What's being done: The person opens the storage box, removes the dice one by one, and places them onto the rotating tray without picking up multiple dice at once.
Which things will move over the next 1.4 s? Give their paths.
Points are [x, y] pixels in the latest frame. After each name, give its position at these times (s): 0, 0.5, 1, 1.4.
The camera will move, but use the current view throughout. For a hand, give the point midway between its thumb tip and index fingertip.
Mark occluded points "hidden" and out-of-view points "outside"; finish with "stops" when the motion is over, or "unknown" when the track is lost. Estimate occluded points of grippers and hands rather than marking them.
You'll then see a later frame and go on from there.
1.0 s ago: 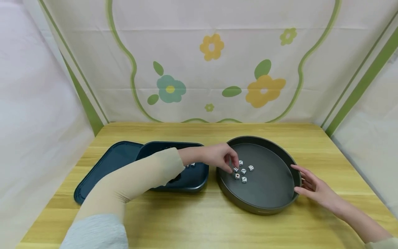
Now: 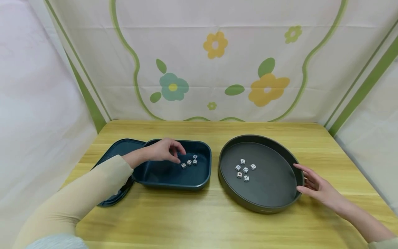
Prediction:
left hand: [182, 160] [182, 168] [183, 169] unknown

